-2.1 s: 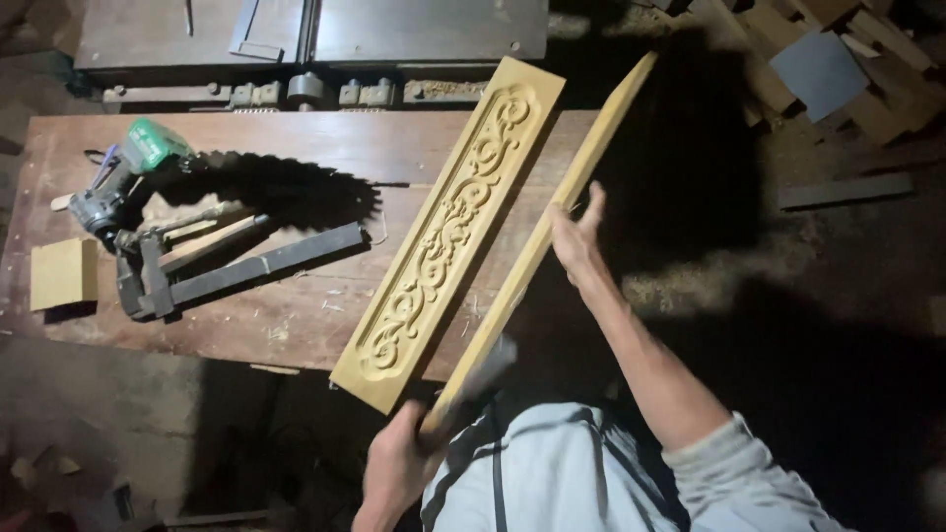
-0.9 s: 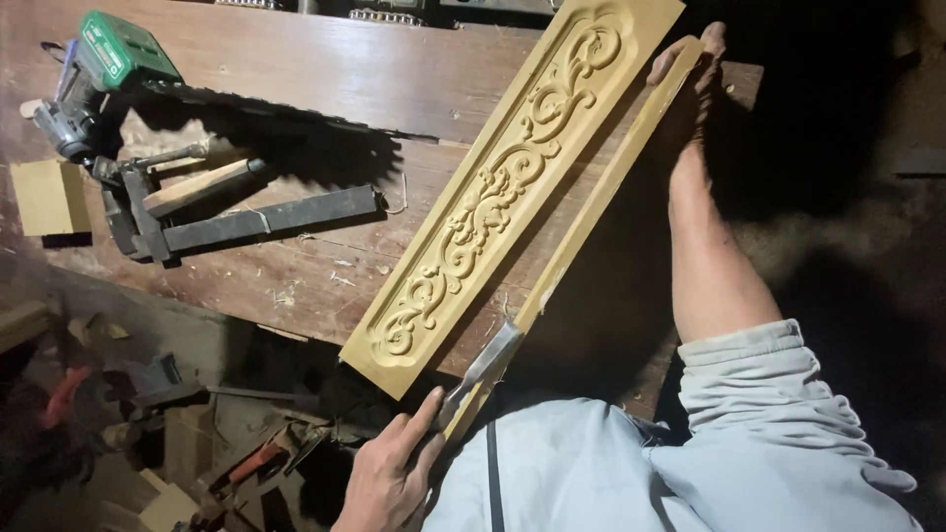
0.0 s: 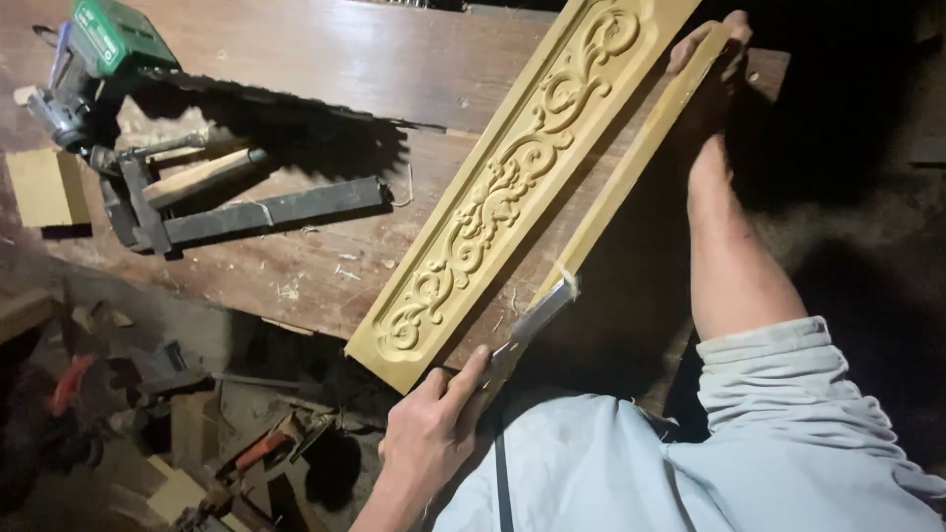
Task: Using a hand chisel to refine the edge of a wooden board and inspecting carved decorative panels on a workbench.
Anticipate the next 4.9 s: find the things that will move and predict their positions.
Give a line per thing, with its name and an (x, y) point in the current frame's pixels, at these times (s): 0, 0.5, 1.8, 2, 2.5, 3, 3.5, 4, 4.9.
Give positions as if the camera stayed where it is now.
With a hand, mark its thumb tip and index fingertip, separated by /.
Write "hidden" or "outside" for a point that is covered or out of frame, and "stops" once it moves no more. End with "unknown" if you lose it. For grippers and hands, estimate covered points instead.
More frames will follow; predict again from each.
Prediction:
long plain yellow wooden board: (585, 242) (574, 261) (589, 249) (591, 244) (591, 247) (568, 268) (558, 260) (566, 254) (574, 244)
wood-handled steel chisel: (503, 355) (458, 358) (473, 398) (520, 320) (533, 303) (530, 298) (554, 252) (545, 258) (581, 197)
left hand: (469, 403)/(475, 358) (443, 406)/(431, 360) (460, 435)/(455, 395) (506, 368)/(500, 316) (513, 349)/(509, 308) (524, 339)/(516, 292) (537, 303)/(528, 251) (525, 323)/(515, 257) (546, 264)/(558, 196)
right hand: (729, 21)/(686, 50) (747, 30)/(692, 53) (745, 37)/(693, 52) (748, 34)/(699, 39) (752, 26)/(697, 47) (763, 12)/(700, 26) (758, 10)/(696, 20) (760, 9)/(699, 12) (766, 11)/(702, 5)

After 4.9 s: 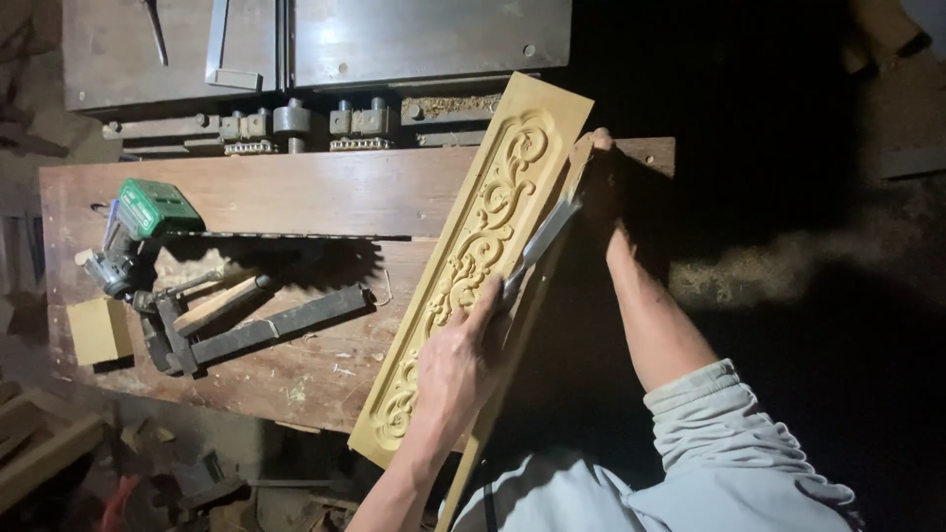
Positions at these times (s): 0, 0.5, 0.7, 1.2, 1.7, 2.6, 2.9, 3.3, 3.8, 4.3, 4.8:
long plain yellow wooden board: (523, 318) (527, 313) (522, 315) (569, 268) (562, 305) (562, 312) (557, 316) (555, 320) (516, 337) (565, 359) (582, 354)
wood-handled steel chisel: (516, 279) (514, 270) (551, 192) (451, 440) (418, 501) outside outside (443, 514) (410, 509) (399, 483) (440, 491)
left hand: (497, 340)/(495, 282) (513, 312)/(506, 259) (550, 264)/(525, 196) (475, 504)/(427, 435) outside/(405, 500) outside outside outside/(434, 506) outside (427, 514)/(399, 524) (446, 525)/(437, 509)
right hand: (622, 118)/(583, 114) (629, 117)/(592, 107) (625, 115)/(586, 106) (706, 56)/(643, 92) (559, 304)/(621, 266) (591, 290)/(633, 254) (576, 302)/(627, 259) (574, 292)/(619, 253) (552, 294)/(602, 267) (595, 344)/(641, 342) (579, 374)/(591, 372)

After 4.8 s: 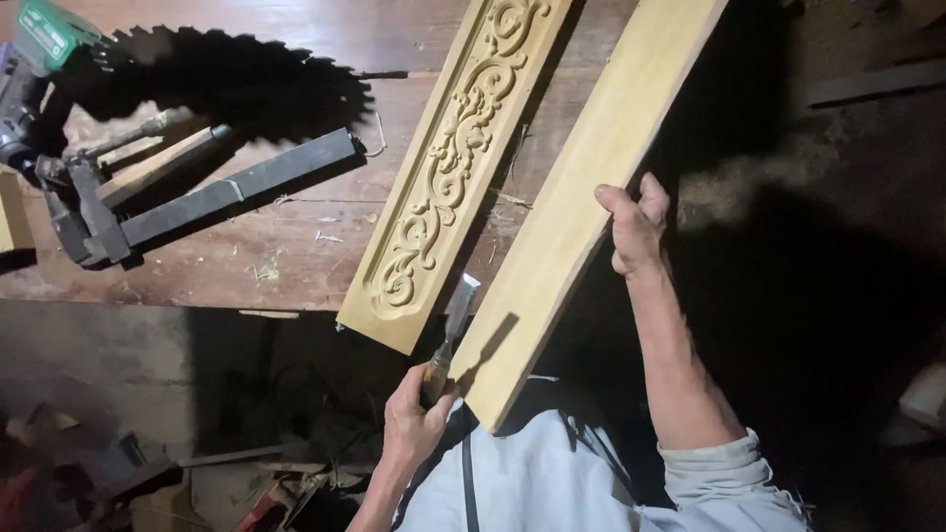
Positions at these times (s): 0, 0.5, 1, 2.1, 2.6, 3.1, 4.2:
long plain yellow wooden board: (606, 170) (573, 168) (561, 148) stops
wood-handled steel chisel: (442, 359) (466, 370) (462, 334) (459, 296) (457, 297) (480, 267) (467, 281)
left hand: (451, 393)/(440, 378) (452, 407)/(447, 364) (448, 383)/(445, 329) (440, 344)/(446, 290) (465, 343)/(452, 282) (471, 324)/(465, 261) (460, 329)/(460, 273)
right hand: (603, 192)/(613, 192) (570, 172)/(595, 169) (566, 107)/(588, 115) (568, 92)/(628, 53) stops

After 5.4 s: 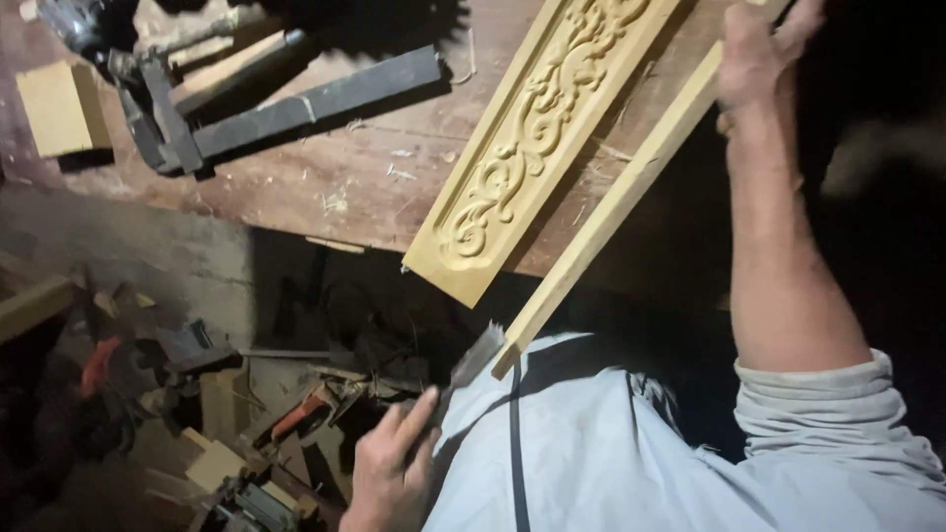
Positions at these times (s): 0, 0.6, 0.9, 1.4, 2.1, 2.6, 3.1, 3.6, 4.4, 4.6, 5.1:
long plain yellow wooden board: (680, 121) (687, 126) (687, 128) (686, 127) (686, 126) (688, 123) (693, 121) (684, 122) (676, 118) (694, 105) (694, 95)
wood-handled steel chisel: (440, 402) (440, 437) (453, 420) (449, 440) (449, 435) (476, 383) (489, 356) (488, 351) (488, 356) (531, 298) (557, 218)
left hand: (433, 429)/(431, 387) (435, 461)/(430, 426) (446, 447)/(445, 408) (438, 469)/(436, 431) (442, 453)/(438, 417) (465, 413)/(465, 375) (474, 381)/(484, 340) (479, 378)/(482, 334) (476, 382)/(483, 339) (513, 338)/(516, 293) (561, 258)/(562, 206)
right hand: (742, 16)/outside outside outside/(786, 18) outside (762, 7)/(783, 13) outside (751, 22)/outside (744, 15)/outside (748, 7)/outside (741, 18)/outside (734, 10)/outside

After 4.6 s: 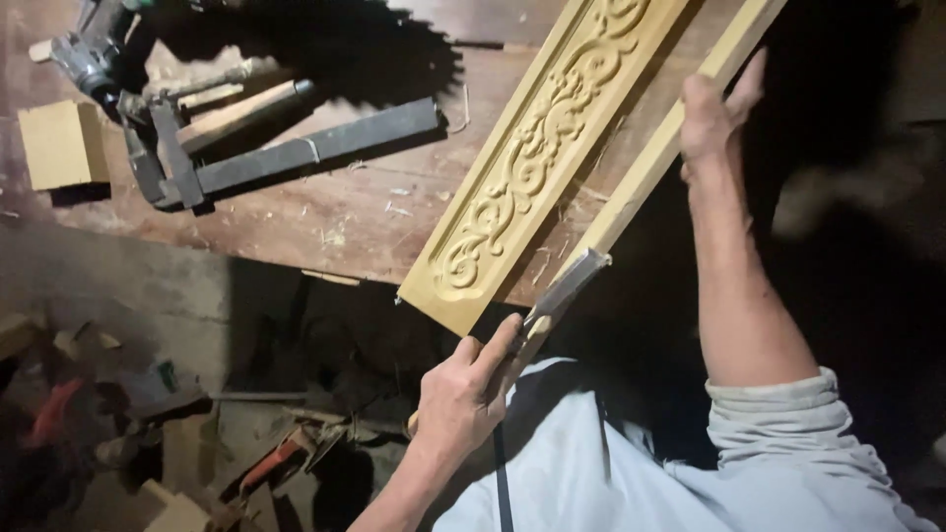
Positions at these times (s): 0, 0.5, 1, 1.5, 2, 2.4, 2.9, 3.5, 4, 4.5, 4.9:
long plain yellow wooden board: (659, 155) (659, 147) (666, 132) (697, 99) (692, 101) (693, 99) (687, 103) (705, 91) (653, 155) stops
wood-handled steel chisel: (523, 325) (547, 251) (565, 251) (584, 251) (594, 211) (612, 195) (648, 124) (663, 108) (625, 157) (645, 137) (648, 149)
left hand: (506, 364)/(510, 321) (551, 286)/(550, 240) (570, 295)/(552, 245) (560, 290)/(574, 232) (579, 245)/(592, 195) (596, 223)/(613, 166) (636, 175)/(642, 109) (649, 156)/(666, 81) (619, 194)/(621, 143) (635, 184)/(642, 122) (610, 203)/(647, 122)
right hand: (694, 86)/(767, 48) (687, 80)/(748, 64) outside outside outside outside outside outside outside outside/(719, 10) outside

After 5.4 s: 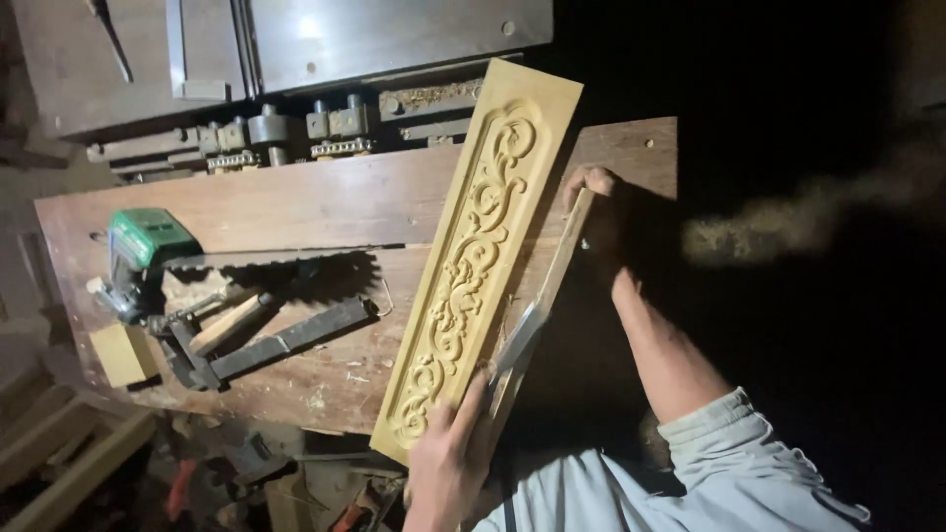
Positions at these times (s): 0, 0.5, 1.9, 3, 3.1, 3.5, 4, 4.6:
long plain yellow wooden board: (519, 362) (517, 360) (539, 332) (528, 337) (527, 334) (537, 351) (563, 310) (563, 310)
wood-handled steel chisel: (489, 386) (520, 309) (493, 448) (512, 331) (504, 336) (534, 279) (438, 392) (455, 516)
left hand: (498, 411)/(488, 372) (523, 353)/(509, 302) (491, 483)/(483, 440) (513, 375)/(504, 344) (505, 374)/(497, 344) (540, 322)/(534, 271) (451, 422)/(426, 399) outside/(441, 520)
right hand: (583, 180)/(570, 204) (596, 180)/(575, 209) (641, 207)/(641, 172) (611, 202)/(614, 161) (612, 205)/(614, 163) (633, 229)/(638, 190) (541, 394)/(553, 393) (493, 393)/(489, 389)

